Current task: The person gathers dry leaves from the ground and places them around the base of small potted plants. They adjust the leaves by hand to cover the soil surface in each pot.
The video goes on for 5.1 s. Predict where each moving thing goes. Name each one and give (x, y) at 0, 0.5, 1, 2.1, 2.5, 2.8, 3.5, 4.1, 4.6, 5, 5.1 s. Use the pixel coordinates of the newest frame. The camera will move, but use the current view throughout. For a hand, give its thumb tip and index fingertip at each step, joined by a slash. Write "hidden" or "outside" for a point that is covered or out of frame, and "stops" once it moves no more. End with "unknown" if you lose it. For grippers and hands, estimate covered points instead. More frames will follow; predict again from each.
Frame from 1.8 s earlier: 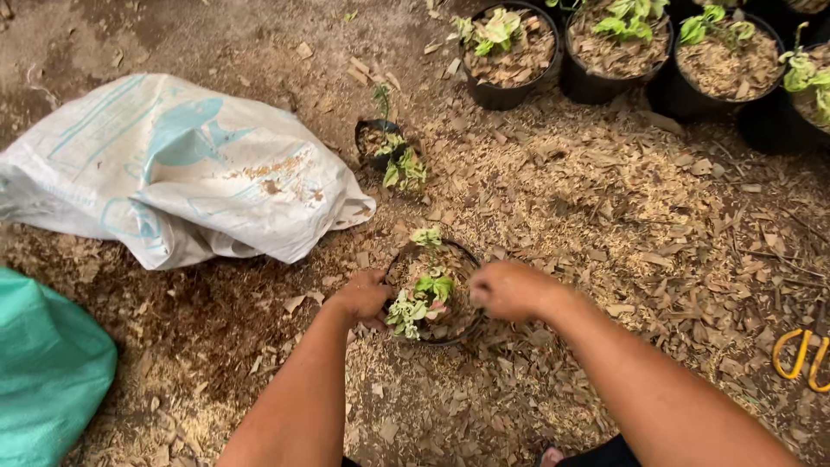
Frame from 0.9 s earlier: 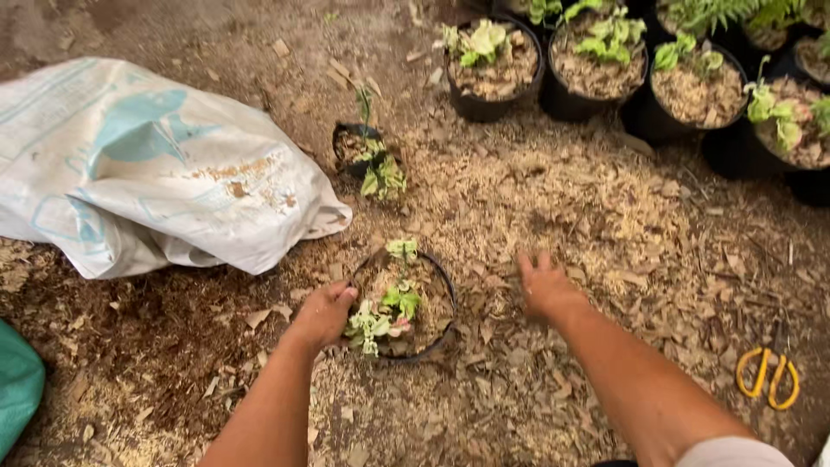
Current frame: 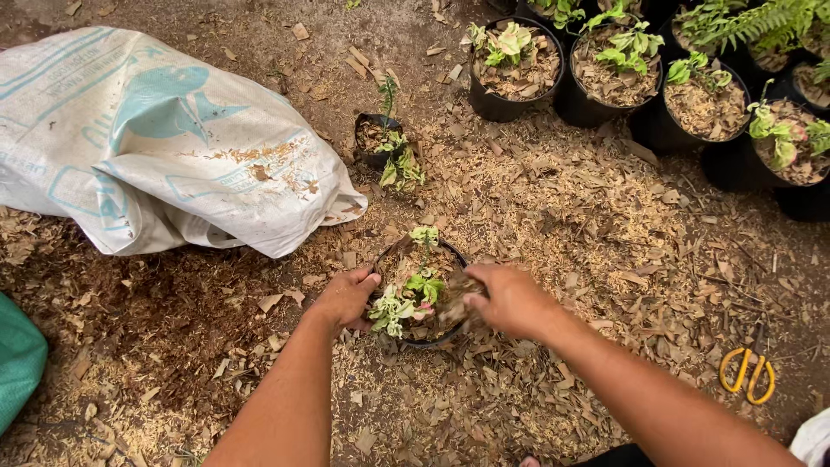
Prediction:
black pot with variegated plant: (419, 292) (417, 290) (427, 307) (440, 298) (443, 296) (417, 285) (419, 286) (420, 283) (425, 285) stops
left hand: (378, 276)/(381, 274) (377, 278)/(378, 273) (378, 318)/(380, 289) (396, 282)/(401, 277) (390, 293)/(390, 282) (374, 271)/(373, 259) (377, 277)/(385, 273) (376, 275)/(384, 275) (382, 275)/(380, 268) stops
right hand: (471, 302)/(473, 292) (447, 384)/(434, 352) (564, 286)/(571, 246) (498, 294)/(495, 282) (484, 339)/(478, 299) (474, 304)/(463, 275) (477, 299)/(473, 287) (542, 302)/(548, 269) (501, 268)/(506, 267) (456, 293)/(455, 262) (475, 309)/(476, 293)

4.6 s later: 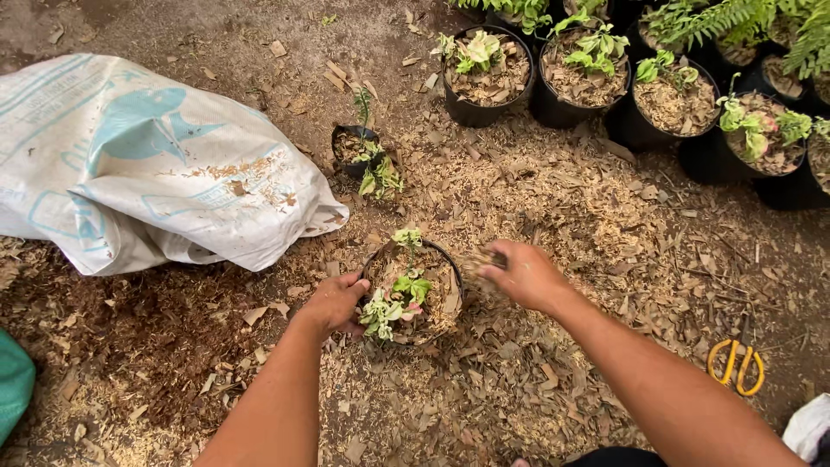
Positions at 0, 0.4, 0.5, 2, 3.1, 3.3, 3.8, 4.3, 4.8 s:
black pot with variegated plant: (410, 291) (410, 288) (412, 287) (433, 274) (424, 271) stops
left hand: (366, 283)/(365, 276) (365, 280)/(370, 273) (366, 281)/(371, 273) (410, 315)/(397, 312) (410, 336)/(406, 312) (412, 348)/(414, 309) (426, 347)/(410, 303) (424, 331)/(418, 307) (390, 313)/(395, 316)
right hand: (482, 271)/(488, 270) (438, 297)/(436, 267) (458, 312)/(459, 297) (554, 318)/(541, 310) (438, 382)/(421, 318) (449, 385)/(434, 316) (455, 365)/(458, 357) (490, 261)/(485, 256) (476, 284)/(473, 285)

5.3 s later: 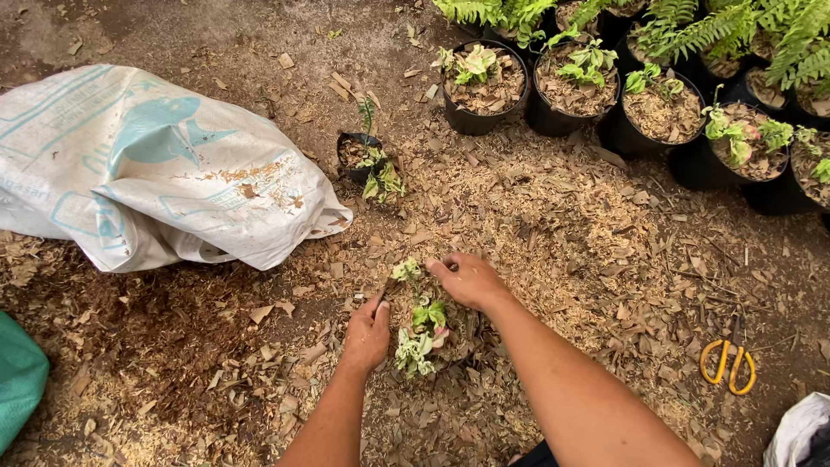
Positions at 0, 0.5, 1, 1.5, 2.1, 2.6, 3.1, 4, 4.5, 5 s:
black pot with variegated plant: (429, 318) (430, 312) (416, 291) (418, 282) (417, 284) (416, 280) (417, 282) (416, 275) (418, 281) (422, 285)
left hand: (385, 306)/(387, 294) (389, 316)/(376, 296) (387, 317)/(373, 290) (383, 297)/(372, 277) (382, 299)/(370, 281) (378, 293)/(376, 285) (378, 294)/(374, 282) (377, 275)/(376, 268) (379, 280)/(378, 271) (389, 268)/(389, 260)
right hand: (433, 265)/(448, 263) (459, 279)/(463, 278) (461, 290)/(465, 267) (470, 313)/(469, 282) (468, 310)/(457, 290) (468, 273)/(466, 257) (464, 284)/(463, 267) (452, 256)/(454, 250) (450, 262)/(456, 261) (436, 246)/(443, 243)

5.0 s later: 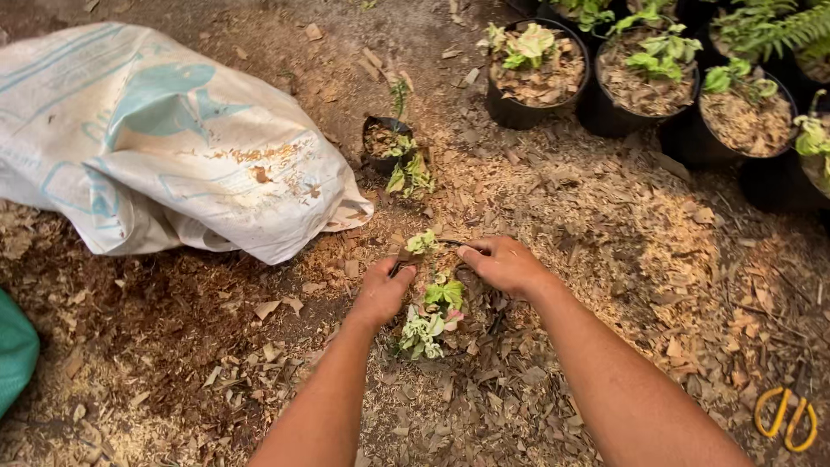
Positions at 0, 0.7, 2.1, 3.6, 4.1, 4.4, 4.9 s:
black pot with variegated plant: (445, 296) (448, 304) (436, 275) (432, 274) (434, 276) (429, 270) (434, 276)
left hand: (409, 275)/(410, 265) (410, 277)/(413, 270) (394, 280)/(390, 267) (391, 280)/(366, 267) (382, 279)/(373, 267) (388, 276)/(384, 276) (415, 314)/(384, 288)
right hand: (464, 254)/(470, 250) (439, 253)/(448, 247) (483, 305)/(481, 252) (467, 310)/(461, 270) (479, 288)/(476, 266) (517, 260)/(510, 250) (552, 292)/(563, 257)

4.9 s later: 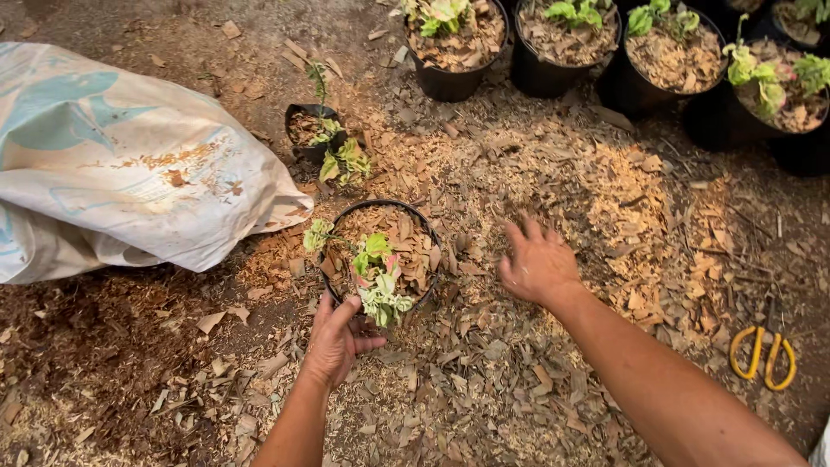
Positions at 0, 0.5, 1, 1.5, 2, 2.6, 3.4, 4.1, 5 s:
black pot with variegated plant: (380, 258) (381, 253) (384, 258) (384, 261) (373, 264) (384, 273) (381, 264) (414, 254) (414, 254)
handful of dry leaves: hidden (491, 279) (440, 221) (406, 269) hidden hidden hidden hidden hidden
left hand: (360, 298)/(332, 278) (365, 292)/(356, 278) (354, 293)/(337, 272) (352, 296)/(327, 275) (332, 282)/(329, 265) (335, 280)/(334, 262) (335, 283)/(332, 264) (420, 319)/(417, 341) (429, 291)/(438, 257)
right hand: (500, 258)/(509, 222) (499, 293)/(489, 269) (447, 226)/(447, 222) (431, 299)/(426, 287) (490, 240)/(496, 213) (496, 259)/(482, 252) (472, 256)/(468, 228) (500, 259)/(498, 217) (500, 298)/(492, 281)

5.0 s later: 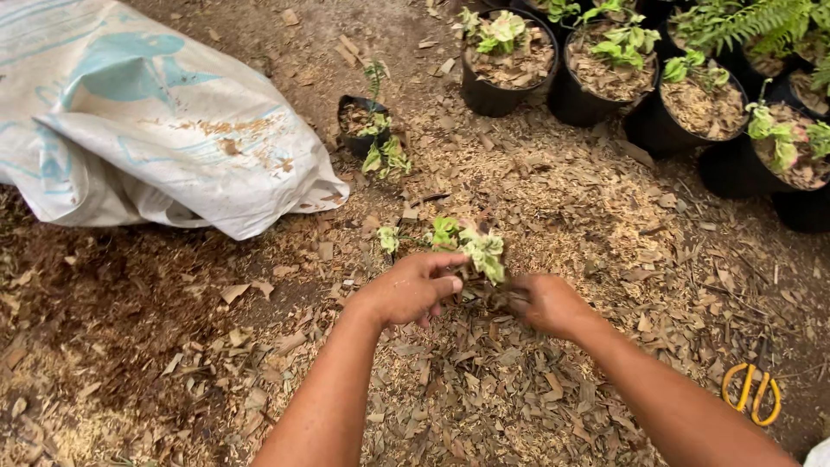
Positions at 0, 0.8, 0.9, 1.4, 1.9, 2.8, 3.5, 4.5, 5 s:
black pot with variegated plant: (438, 252) (438, 252) (438, 252) (438, 252) (438, 257) (402, 10) (423, 11) (381, 33) hidden
left hand: (459, 286)/(469, 257) (459, 283)/(472, 266) (448, 302)/(461, 292) (405, 288)/(403, 297) (385, 273)/(382, 278) (341, 271)/(294, 267) (343, 266)/(298, 260) (333, 254)/(281, 258) (361, 262)/(321, 251)
right hand: (513, 307)/(506, 290) (460, 339)/(448, 293) (468, 341)/(454, 295) (505, 327)/(498, 312) (492, 265)/(492, 260) (443, 56)/(431, 59) (430, 38)/(425, 48) (611, 361)/(656, 379) (545, 371)/(586, 387)

